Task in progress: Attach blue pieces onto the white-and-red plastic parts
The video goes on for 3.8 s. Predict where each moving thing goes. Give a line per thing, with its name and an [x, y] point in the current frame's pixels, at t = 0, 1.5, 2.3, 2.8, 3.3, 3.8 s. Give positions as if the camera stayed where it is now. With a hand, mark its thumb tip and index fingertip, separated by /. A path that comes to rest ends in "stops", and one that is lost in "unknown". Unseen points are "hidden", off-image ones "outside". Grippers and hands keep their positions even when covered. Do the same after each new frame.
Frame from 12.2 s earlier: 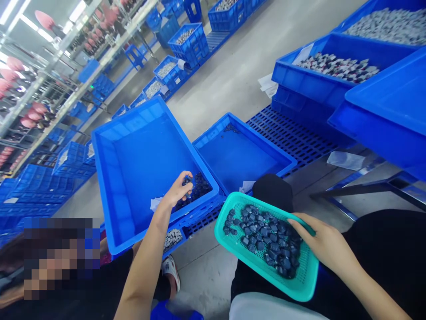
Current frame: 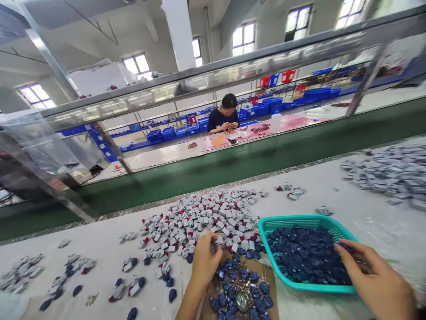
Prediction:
green plastic basket: [309, 252] [292, 257] stops
white-and-red plastic part: [216, 244] outside outside outside outside outside
small blue plastic piece: hidden [239, 294] outside outside [238, 302] [238, 306]
left hand: [219, 246]/[218, 241] outside/[185, 315] outside/[203, 314] outside/[196, 310] outside/[200, 319] outside
right hand: [336, 249]/[336, 243] [240, 307]/[237, 294] outside outside [243, 303]/[240, 302] [235, 310]/[240, 302]

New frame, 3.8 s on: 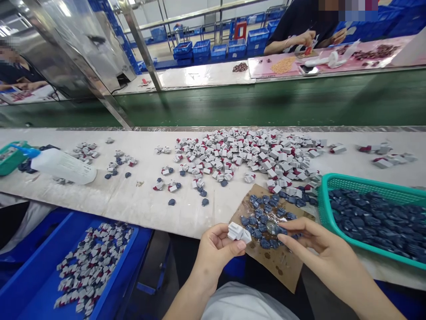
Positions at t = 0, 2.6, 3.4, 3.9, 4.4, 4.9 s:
small blue plastic piece: hidden [388, 217] [367, 225] [351, 231] [302, 236] [293, 224]
right hand: [279, 234]/[279, 229] [386, 218]/[387, 218] unknown

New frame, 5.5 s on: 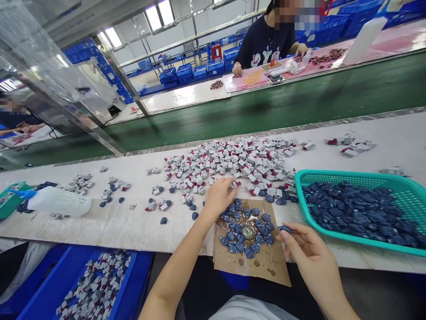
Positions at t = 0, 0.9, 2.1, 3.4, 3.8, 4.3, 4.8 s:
white-and-red plastic part: [234, 184] [214, 215] hidden hidden hidden [207, 235] [204, 241]
small blue plastic piece: [285, 229] [263, 227] hidden hidden hidden [248, 230] [240, 235]
left hand: [234, 188]/[237, 183] [220, 217]/[216, 205] unknown
right hand: [281, 232]/[283, 226] [266, 234]/[260, 225] unknown

